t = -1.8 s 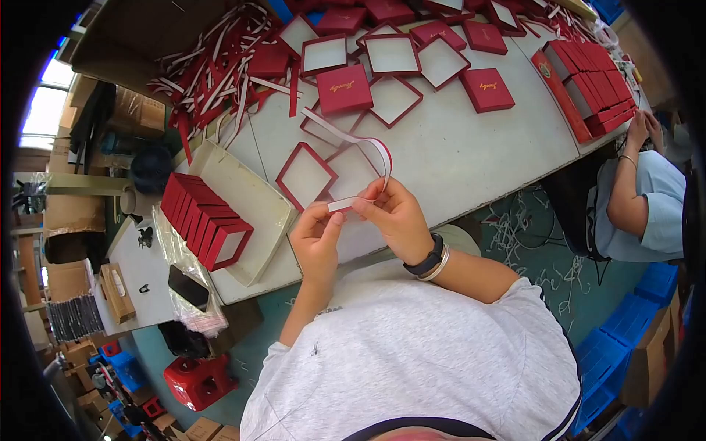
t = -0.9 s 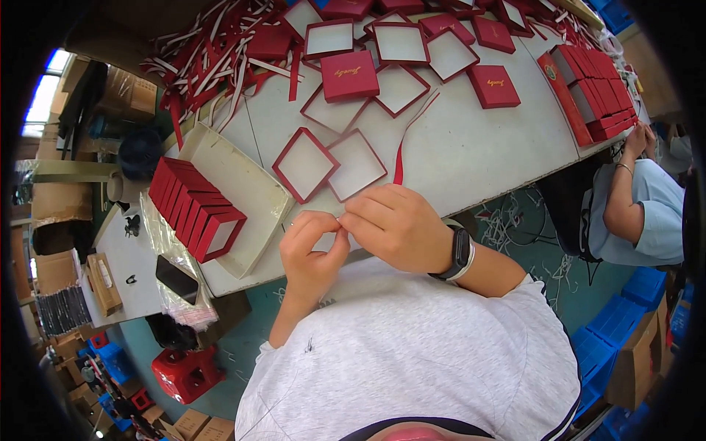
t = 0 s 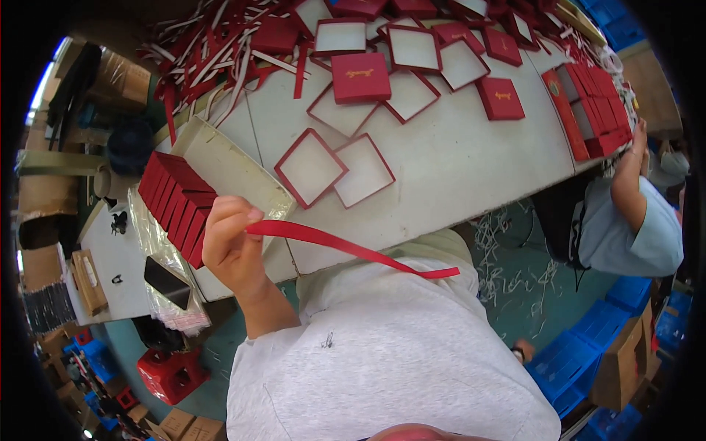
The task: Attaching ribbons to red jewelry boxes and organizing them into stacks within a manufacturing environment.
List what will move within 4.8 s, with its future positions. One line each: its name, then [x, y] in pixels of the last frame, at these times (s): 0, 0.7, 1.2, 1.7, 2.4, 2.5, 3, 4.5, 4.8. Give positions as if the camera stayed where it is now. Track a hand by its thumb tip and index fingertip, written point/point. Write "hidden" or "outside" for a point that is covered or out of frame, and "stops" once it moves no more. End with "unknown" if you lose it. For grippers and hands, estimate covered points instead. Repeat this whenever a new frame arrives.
red ribbon: [351, 248] [405, 213] [618, 345] [375, 251] [382, 247] [382, 247] [368, 253] [343, 229] [328, 229]
red jewelry box lid: [362, 171] [362, 171] [366, 174] [345, 196] [336, 206] [336, 207] [340, 204] [286, 190] [265, 190]
left hand: [258, 226]/[250, 218] [362, 203]/[358, 189] [300, 184]/[329, 156] [332, 254]/[313, 225] [337, 265]/[320, 225] [339, 264]/[319, 224] [334, 259]/[307, 222] [286, 213]/[262, 195] [265, 208]/[243, 193]
right hand: [529, 319]/[535, 321] [489, 207]/[482, 201] [609, 345]/[608, 345] [387, 261]/[393, 254] [384, 254]/[398, 247] [383, 253]/[398, 246] [380, 266]/[392, 256] [376, 248]/[379, 235] [372, 236]/[373, 195]

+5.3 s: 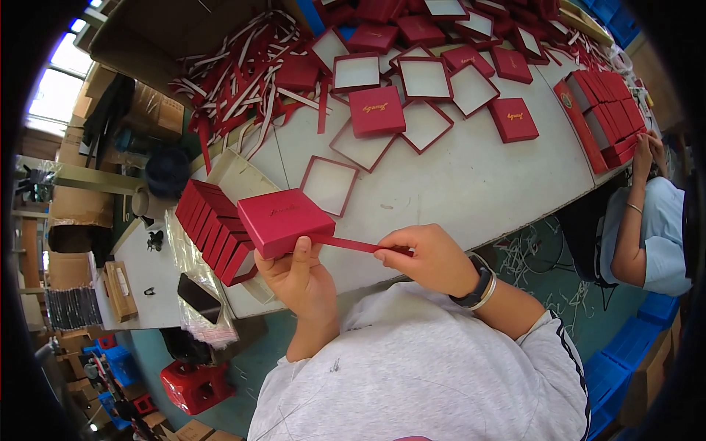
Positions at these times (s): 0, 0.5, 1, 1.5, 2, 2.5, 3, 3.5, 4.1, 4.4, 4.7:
red ribbon: [351, 245] [351, 236] [370, 233] [370, 245] [394, 229] [422, 227] [433, 235] [422, 235] [380, 264] [374, 245] [377, 234]
red jewelry box lid: [285, 220] [292, 214] [302, 210] [321, 221] [340, 231] [366, 260] [363, 242] [356, 222] [311, 232] [294, 229] [304, 228]
left hand: [299, 241]/[272, 229] [292, 238]/[272, 226] [293, 241]/[277, 222] [283, 248]/[282, 222] [284, 251]/[299, 231] [296, 272]/[326, 243] [310, 287]/[306, 236] [397, 292]/[280, 230] [327, 282]/[247, 225] [303, 266]/[240, 225] [301, 266]/[259, 225]
right hand: [382, 258]/[382, 256] [398, 238]/[401, 242] [403, 228]/[403, 233] [400, 233]/[406, 231] [408, 222]/[416, 219] [430, 289]/[425, 272] [408, 301]/[414, 277] [391, 276]/[399, 261] [401, 273]/[408, 260] [432, 239]/[439, 234] [435, 215]/[442, 212]

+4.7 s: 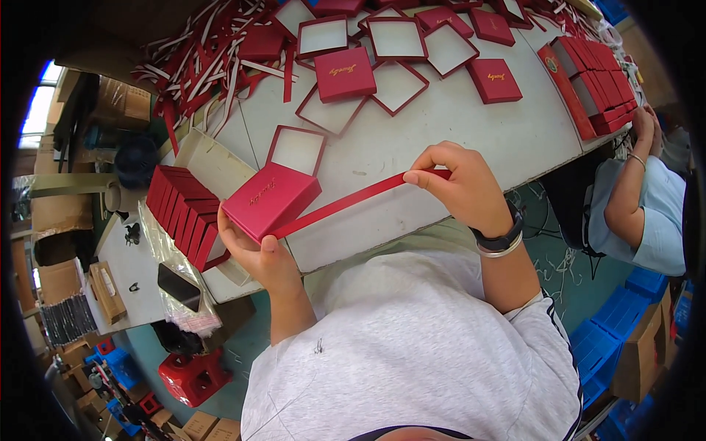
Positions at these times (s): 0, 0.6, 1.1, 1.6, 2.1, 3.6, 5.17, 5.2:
red ribbon: [347, 202] [367, 186] [364, 196] [372, 187] [368, 207] [379, 191] [369, 211] [369, 207]
red jewelry box lid: [270, 202] [295, 200] [291, 198] [298, 202] [313, 206] [322, 203] [329, 195] [327, 194]
left hand: [267, 243]/[225, 203] [256, 242]/[260, 190] [254, 232]/[257, 189] [253, 236]/[268, 193] [249, 233]/[285, 185] [282, 196]/[328, 177] [328, 232]/[307, 173] [323, 234]/[303, 174]
right hand: [412, 179]/[419, 175] [405, 168]/[412, 168] [419, 177]/[427, 176] [411, 171]/[419, 174] [393, 184]/[399, 186] [386, 198]/[389, 195] [385, 210]/[389, 175] [386, 208]/[392, 165]

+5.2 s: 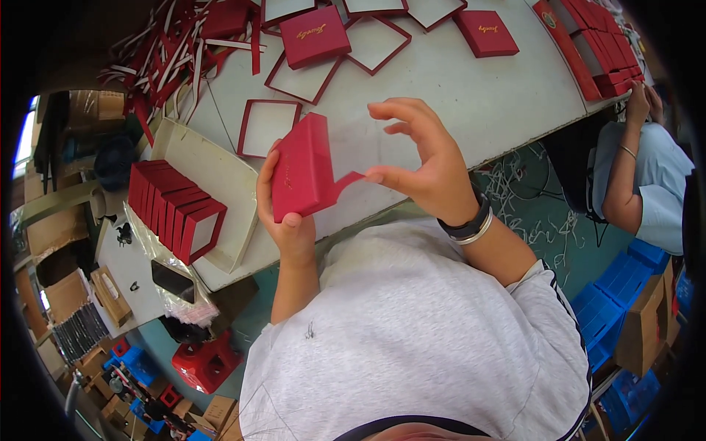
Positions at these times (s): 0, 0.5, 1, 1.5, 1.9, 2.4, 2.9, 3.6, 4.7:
red ribbon: [349, 179] [358, 231] [362, 223] [364, 196] hidden hidden hidden hidden hidden
red jewelry box lid: [302, 169] [326, 186] [336, 201] [315, 188] [288, 207] [205, 243] [200, 245] stops
left hand: [297, 215]/[276, 149] [318, 250]/[294, 157] [326, 265]/[309, 162] [346, 253]/[276, 164] [306, 258]/[230, 226] [227, 274]/[187, 261] [229, 255]/[189, 245] [231, 255]/[192, 241] [210, 266]/[182, 249]
right hand: [367, 179]/[371, 129] [356, 252]/[335, 226] [355, 247]/[341, 243] [380, 167]/[350, 201] [333, 210]/[310, 201] [209, 244]/[213, 243] [208, 245]/[203, 238] [233, 228]/[234, 227] [191, 181]/[191, 186]

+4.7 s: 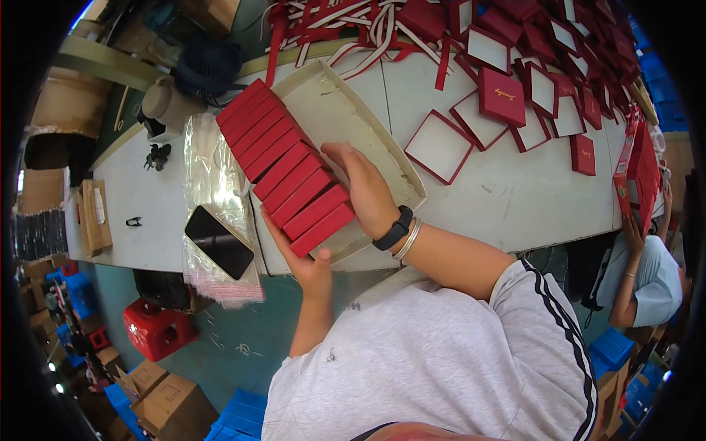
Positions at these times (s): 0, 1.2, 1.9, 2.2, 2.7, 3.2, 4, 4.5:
red jewelry box lid: [292, 182] [292, 182] [518, 207] [514, 197] [493, 246] [462, 181] [415, 217] [459, 232]
red ribbon: hidden hidden hidden hidden hidden hidden [418, 73] [529, 190]
white ribbon backing strip: hidden hidden hidden hidden hidden hidden [422, 85] [531, 187]
left hand: [331, 250]/[264, 211] [277, 236]/[254, 201] [456, 221]/[457, 202] [461, 207]/[489, 200] [468, 211]/[488, 209] [468, 236]/[459, 205] [437, 248]/[446, 230] [482, 248]/[478, 229]
right hand: [348, 145]/[323, 148] [363, 143]/[349, 145] [555, 200]/[542, 184] [555, 210]/[541, 188] [535, 237]/[496, 227] [486, 235]/[463, 227] [422, 79]/[426, 85] [504, 221]/[510, 213]

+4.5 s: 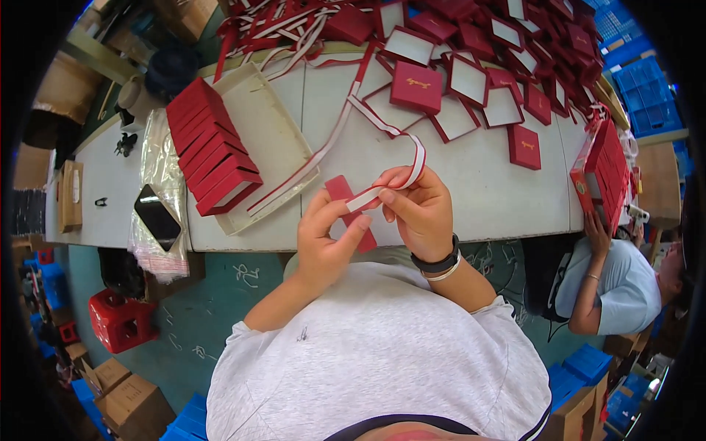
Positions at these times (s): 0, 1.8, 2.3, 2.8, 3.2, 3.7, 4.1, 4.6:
red jewelry box lid: [349, 209] [358, 212] [303, 163] [339, 189] [330, 188] [363, 178] [357, 183] [305, 173]
red ribbon: [417, 160] [438, 174] [408, 227] [406, 238] [375, 259] [385, 223] [380, 225] [374, 215]
white ribbon backing strip: [419, 157] [436, 169] [543, 359] hidden hidden hidden hidden hidden
left hand: [368, 223]/[363, 203] [377, 231]/[379, 225] [313, 177]/[314, 167] [323, 241]/[324, 230] [307, 213]/[314, 192] [355, 209]/[369, 182] [359, 219]/[368, 192] [332, 199]/[314, 179]
right hand: [385, 191]/[391, 182] [404, 238]/[403, 226] [551, 379]/[554, 380] [403, 262]/[395, 217] [387, 267]/[384, 258] [390, 226]/[395, 228] [387, 232]/[391, 230] [381, 232]/[384, 217]

